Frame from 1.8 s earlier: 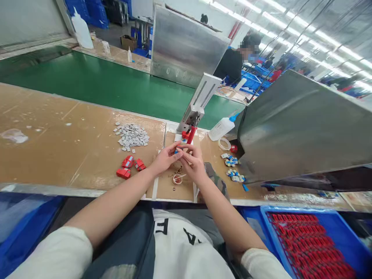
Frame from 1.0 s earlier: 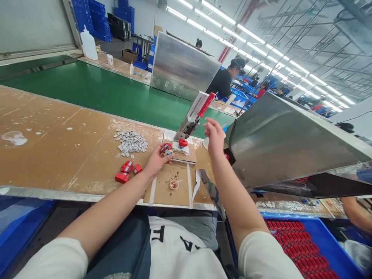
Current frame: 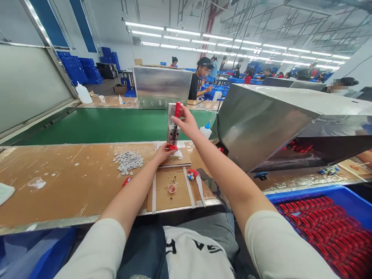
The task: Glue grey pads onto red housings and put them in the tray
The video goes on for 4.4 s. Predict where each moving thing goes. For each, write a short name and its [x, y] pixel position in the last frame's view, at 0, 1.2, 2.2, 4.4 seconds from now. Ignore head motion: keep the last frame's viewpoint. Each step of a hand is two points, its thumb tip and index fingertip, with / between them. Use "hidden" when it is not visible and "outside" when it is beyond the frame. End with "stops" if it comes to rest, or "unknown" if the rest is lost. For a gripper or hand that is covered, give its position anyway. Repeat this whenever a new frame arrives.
red toy housing with blue and yellow insert: [172, 147] [173, 148] [174, 149] [162, 148]
red press lever: [177, 111] [177, 151] [177, 147] [166, 147]
left hand: [178, 151]/[173, 146] [178, 152]/[176, 146] [176, 161]/[175, 147] [160, 158]/[160, 153]
right hand: [172, 116]/[177, 106] [176, 154]/[172, 149] [180, 158]/[173, 155] unknown

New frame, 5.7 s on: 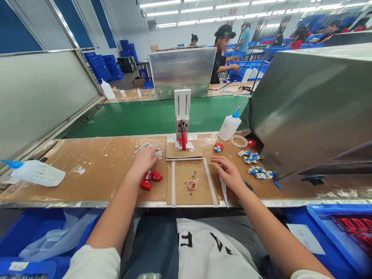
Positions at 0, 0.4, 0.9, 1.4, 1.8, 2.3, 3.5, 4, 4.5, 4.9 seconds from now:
red toy housing with blue and yellow insert: [219, 147] [219, 147] [209, 140] [208, 137] stops
red toy housing: [156, 177] [156, 177] [156, 177] [156, 177] [156, 177] [156, 177] [156, 177] [156, 177] [169, 173] [181, 163]
handful of grey pads: [151, 153] [151, 154] [152, 151] [147, 141] [204, 159] [221, 154] [218, 156] stops
left hand: [159, 156]/[160, 150] [163, 158]/[162, 149] [159, 151]/[157, 151] [151, 141]/[150, 143] [210, 149]/[205, 154] [230, 157]/[225, 154] [208, 153]/[200, 158] [166, 193]/[161, 199] [172, 175]/[170, 170] [185, 164]/[183, 158]
right hand: [213, 163]/[209, 161] [222, 175]/[219, 170] [207, 144]/[206, 138] [224, 160]/[221, 156] [225, 185]/[221, 174] [226, 183]/[219, 178] [315, 163]/[299, 154] unknown

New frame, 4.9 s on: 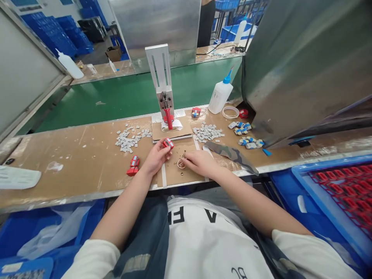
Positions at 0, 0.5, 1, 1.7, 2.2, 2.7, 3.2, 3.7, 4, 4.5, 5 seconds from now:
red toy housing: [168, 144] [168, 145] [172, 146] [170, 145] [168, 142] [168, 143] [176, 140] [176, 137] [175, 139] [174, 144] [173, 143]
thin glue applicator stick: [183, 159] [184, 158] [181, 143] [184, 160] stops
small grey pad: hidden hidden hidden hidden hidden [203, 130] [182, 136] [182, 134] stops
left hand: [172, 145]/[169, 139] [174, 148]/[169, 140] [180, 150]/[175, 144] [178, 148]/[174, 142] [177, 146]/[171, 140] [177, 145]/[172, 140] [183, 143]/[179, 137] [184, 144]/[179, 136] [185, 144]/[178, 138] [180, 152]/[175, 143] [182, 152]/[177, 143]
right hand: [182, 159]/[188, 164] [184, 158]/[196, 162] [184, 138]/[192, 147] [185, 156]/[192, 161] [216, 140]/[217, 140] [203, 129]/[201, 132] [184, 134]/[185, 134] [182, 136]/[182, 134] [184, 133]/[184, 132] [186, 136]/[185, 136] [182, 134]/[185, 134]

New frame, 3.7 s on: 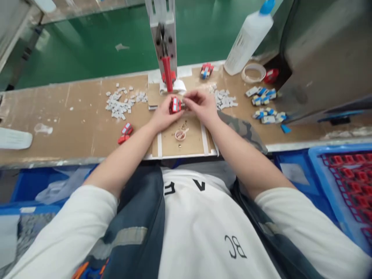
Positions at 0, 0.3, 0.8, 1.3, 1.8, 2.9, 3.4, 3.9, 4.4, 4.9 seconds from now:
red toy housing: [175, 105] [173, 108] [171, 114] [170, 112] [176, 110] [177, 112] stops
left hand: [184, 114]/[178, 104] [184, 114]/[177, 106] [178, 124]/[174, 112] [181, 123]/[175, 112] [187, 120]/[178, 109] [182, 115]/[178, 108] stops
right hand: [181, 103]/[183, 101] [185, 100]/[185, 99] [187, 104]/[186, 104] [183, 102]/[186, 101] [181, 103]/[187, 99] [180, 106]/[182, 106] stops

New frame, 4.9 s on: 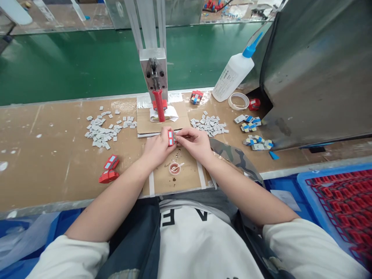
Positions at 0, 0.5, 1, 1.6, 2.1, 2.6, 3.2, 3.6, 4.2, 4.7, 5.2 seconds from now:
small grey pad: [176, 136] [176, 143] hidden hidden [177, 138] [176, 140] [175, 145] [174, 144] [172, 141] [171, 139] [169, 135]
left hand: [174, 143]/[170, 132] [173, 144]/[175, 138] [175, 143]/[175, 137] [174, 144]/[174, 137] [173, 141]/[173, 134] [169, 142]/[172, 134] [171, 143]/[175, 141] [172, 142]/[175, 135] [172, 143]/[173, 135] [173, 141]/[170, 134] [177, 142]/[173, 132]
right hand: [173, 138]/[175, 137] [176, 143]/[180, 146] [175, 143]/[180, 146] [176, 142]/[178, 147] [178, 136]/[179, 144] [177, 137]/[180, 146] [172, 145]/[179, 153] [175, 143]/[177, 148] [175, 142]/[178, 148] [175, 143]/[175, 147] [170, 166]/[178, 164]

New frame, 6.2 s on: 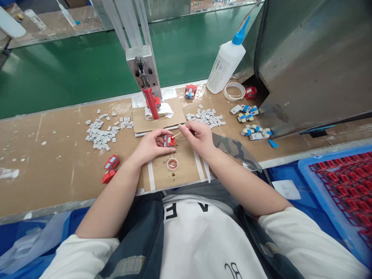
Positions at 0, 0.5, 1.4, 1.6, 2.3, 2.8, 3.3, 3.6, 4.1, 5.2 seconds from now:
red toy housing with blue and yellow insert: [155, 102] [155, 102] [155, 102] [155, 102] [155, 102] [155, 102] [155, 102] [155, 102] [155, 102] [202, 92]
red toy housing: [169, 141] [169, 142] [168, 140] [166, 137] [167, 135] [161, 136] [164, 136] [159, 134] [129, 128] [139, 119]
red press lever: [151, 104] [151, 104] [151, 104] [151, 104] [151, 104] [151, 104] [151, 104] [151, 104] [152, 105] outside
thin glue applicator stick: [179, 133] [180, 134] [176, 160] [173, 162] stops
blue, yellow and grey toy part: hidden hidden hidden hidden [247, 120] [178, 128] [168, 133] [164, 132] [125, 121] [142, 117]
left hand: [177, 152]/[173, 136] [178, 153]/[173, 137] [176, 149]/[171, 134] [175, 146]/[170, 131] [172, 147]/[169, 129] [169, 140]/[165, 128] [166, 141]/[166, 130] [167, 140]/[162, 127] [119, 120]/[128, 115] [132, 106]/[137, 102]
right hand: [180, 126]/[189, 137] [178, 127]/[191, 138] [173, 151]/[189, 155] [165, 163]/[177, 158] [237, 129]/[237, 123] [176, 129]/[172, 119] [166, 138]/[166, 126] [163, 138]/[161, 127] [146, 78]/[146, 115] [193, 96]/[198, 95]

